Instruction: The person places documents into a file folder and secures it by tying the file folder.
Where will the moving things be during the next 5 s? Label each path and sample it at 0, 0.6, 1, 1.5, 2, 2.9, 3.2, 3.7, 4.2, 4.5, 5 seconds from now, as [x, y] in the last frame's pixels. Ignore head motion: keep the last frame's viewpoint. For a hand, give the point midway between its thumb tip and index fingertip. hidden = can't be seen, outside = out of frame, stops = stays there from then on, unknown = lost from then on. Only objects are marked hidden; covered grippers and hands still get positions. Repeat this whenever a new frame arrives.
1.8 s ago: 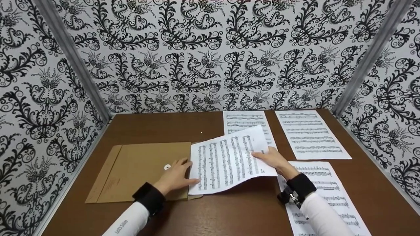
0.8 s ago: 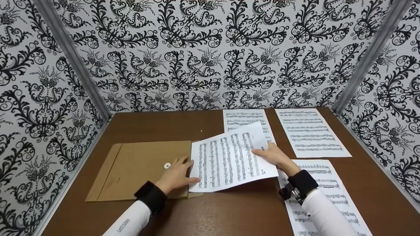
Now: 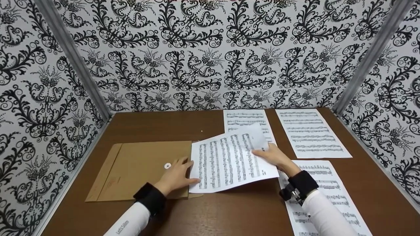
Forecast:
sheet of printed music: [232, 159] [231, 160] [231, 161] [230, 160] [229, 160] [226, 156] [226, 154] [223, 150] [221, 150] [220, 151] [215, 154]
left hand: [198, 173] [193, 172] [189, 170] [187, 167] [187, 167] [187, 171] stops
right hand: [253, 153] [253, 154] [253, 155] [253, 154] [253, 152] [251, 143] [251, 140] [243, 133] [242, 136] [242, 138] [231, 141]

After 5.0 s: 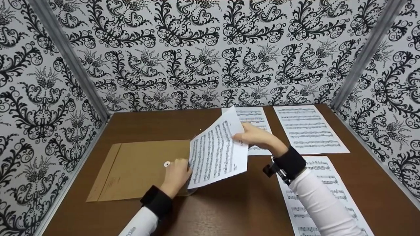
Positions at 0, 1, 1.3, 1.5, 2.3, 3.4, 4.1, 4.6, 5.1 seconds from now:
sheet of printed music: [214, 152] [210, 155] [208, 156] [204, 157] [195, 161] [192, 163] [203, 159] [201, 160] [200, 161]
right hand: [229, 138] [233, 146] [231, 146] [227, 148] [218, 151] [225, 157] [215, 159] [209, 160] [207, 161]

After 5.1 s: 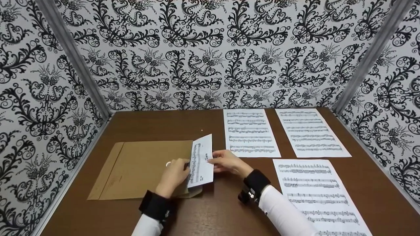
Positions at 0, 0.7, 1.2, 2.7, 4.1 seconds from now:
sheet of printed music: [201, 162] [199, 162] [198, 162] [196, 166] [189, 168]
right hand: [208, 162] [206, 161] [203, 159] [197, 169] [189, 167]

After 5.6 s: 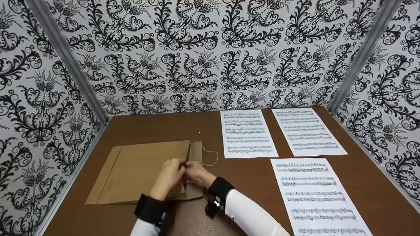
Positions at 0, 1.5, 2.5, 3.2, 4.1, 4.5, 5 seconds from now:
sheet of printed music: [316, 197] [316, 197] [316, 197] [316, 197] [317, 197] [314, 198] [305, 199]
left hand: [185, 167] [189, 172] [210, 174] [240, 201] [239, 212] [237, 212] [234, 212]
right hand: [179, 172] [208, 173] [261, 179] [306, 184] [320, 195] [317, 197] [308, 201]

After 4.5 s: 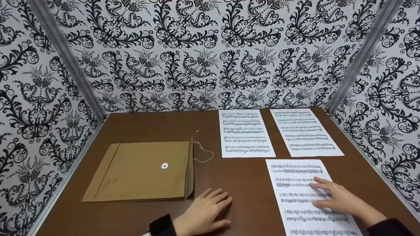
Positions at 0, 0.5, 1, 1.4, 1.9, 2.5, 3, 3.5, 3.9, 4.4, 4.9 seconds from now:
sheet of printed music: [310, 199] [301, 199] [288, 200] [276, 199] [264, 200] [253, 200] [250, 200] stops
left hand: [233, 212] [231, 211] [231, 214] [230, 215] [229, 214] [225, 214] stops
right hand: [313, 197] [304, 201] [290, 202] [278, 203] [265, 204] [254, 203] [252, 203] [261, 191] [270, 183] [276, 179] [273, 180]

